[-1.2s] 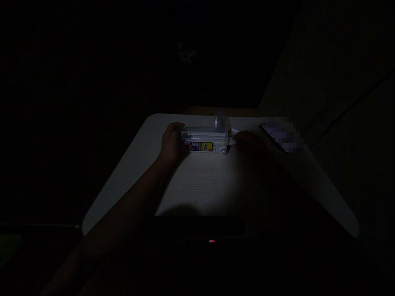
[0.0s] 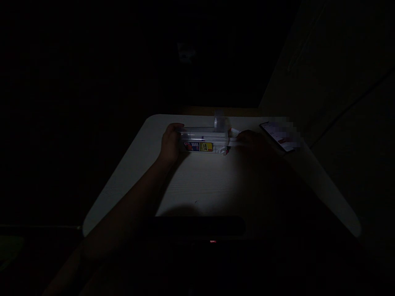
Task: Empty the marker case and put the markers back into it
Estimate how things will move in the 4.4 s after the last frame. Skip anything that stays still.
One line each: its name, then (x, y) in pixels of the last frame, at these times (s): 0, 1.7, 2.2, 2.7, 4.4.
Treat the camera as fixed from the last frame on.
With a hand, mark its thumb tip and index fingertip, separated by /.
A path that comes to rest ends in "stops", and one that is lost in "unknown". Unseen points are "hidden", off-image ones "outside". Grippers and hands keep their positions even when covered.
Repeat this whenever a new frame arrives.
left hand: (180, 133)/(183, 127) (170, 127)/(178, 127) (172, 126)/(179, 126) (174, 128)/(179, 128) (178, 130)/(182, 128)
right hand: (234, 148)/(232, 140) (249, 145)/(247, 143) (245, 144)/(240, 139) (240, 141)/(235, 139) (227, 152)/(222, 150)

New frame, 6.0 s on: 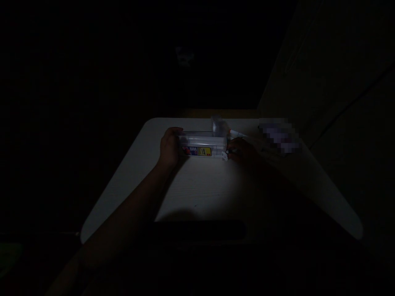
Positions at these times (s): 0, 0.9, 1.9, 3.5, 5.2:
white marker: (229, 151) (230, 152) (229, 149) hidden (253, 150)

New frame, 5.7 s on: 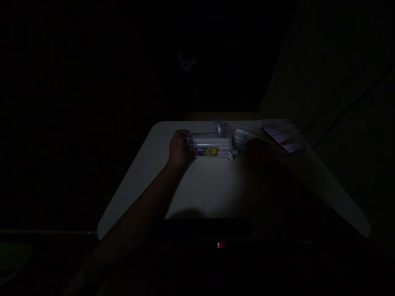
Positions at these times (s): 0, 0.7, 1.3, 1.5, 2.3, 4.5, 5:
clear plastic marker case: (209, 146) (209, 146) (206, 145) (204, 146) (201, 143) stops
white marker: hidden (234, 154) (234, 151) (236, 150) (247, 149) hidden hidden
left hand: (185, 139)/(189, 134) (185, 139)/(189, 134) (180, 138)/(185, 134) (178, 136)/(184, 134) (174, 137)/(180, 134) (177, 133)/(182, 135) (172, 134)/(178, 134)
right hand: (249, 150)/(246, 149) (232, 150)/(229, 150) (236, 153)/(233, 149) (241, 152)/(237, 150) (261, 153)/(260, 152) (232, 154)/(231, 150) (242, 149)/(239, 147)

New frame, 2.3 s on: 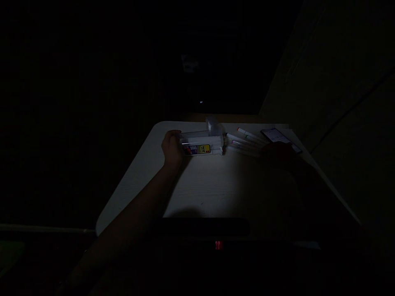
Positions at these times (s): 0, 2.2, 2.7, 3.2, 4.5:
right hand: (260, 155)/(258, 154) (232, 155)/(231, 151) (241, 151)/(238, 149) (243, 153)/(242, 149) (228, 150)/(223, 150)

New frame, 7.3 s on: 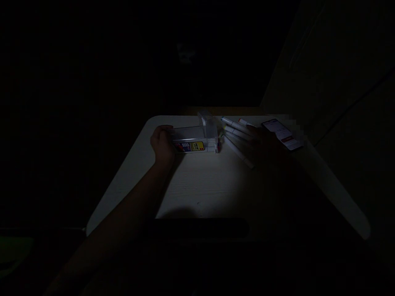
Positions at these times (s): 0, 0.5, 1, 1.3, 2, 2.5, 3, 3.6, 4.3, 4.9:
white marker with orange tip: (251, 127) (251, 127) (251, 127) (251, 127) (258, 125) stops
small bunch of white markers: (239, 128) (234, 137) (234, 138) (232, 140) (234, 138) (235, 136) hidden hidden hidden hidden
small bunch of white markers: hidden hidden hidden hidden hidden hidden hidden (216, 149) (222, 151) (224, 154)
right hand: (248, 138)/(243, 125) (242, 144)/(237, 133) (238, 146)/(236, 141) (232, 149)/(231, 139) (235, 150)/(233, 138) (237, 149)/(235, 136) (226, 149)/(218, 145) (224, 153)/(220, 153) (223, 155)/(218, 144) (224, 158)/(224, 153)

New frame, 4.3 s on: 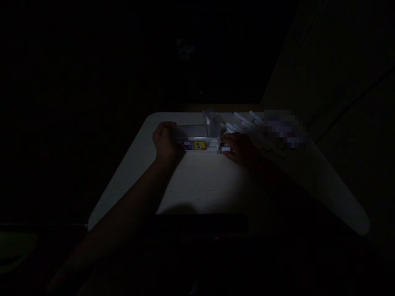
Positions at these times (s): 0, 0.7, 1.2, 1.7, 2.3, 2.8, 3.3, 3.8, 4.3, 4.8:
small bunch of white markers: (222, 148) (224, 151) (225, 146) (223, 148) (229, 140) (241, 124) (242, 130) stops
right hand: (224, 152)/(218, 141) (224, 155)/(224, 150) (228, 148)/(220, 144) (222, 151)/(216, 145) (240, 141)/(231, 136) (259, 131)/(255, 122) (247, 137)/(247, 130) (233, 149)/(235, 134) (232, 145)/(231, 136) (226, 148)/(218, 148)

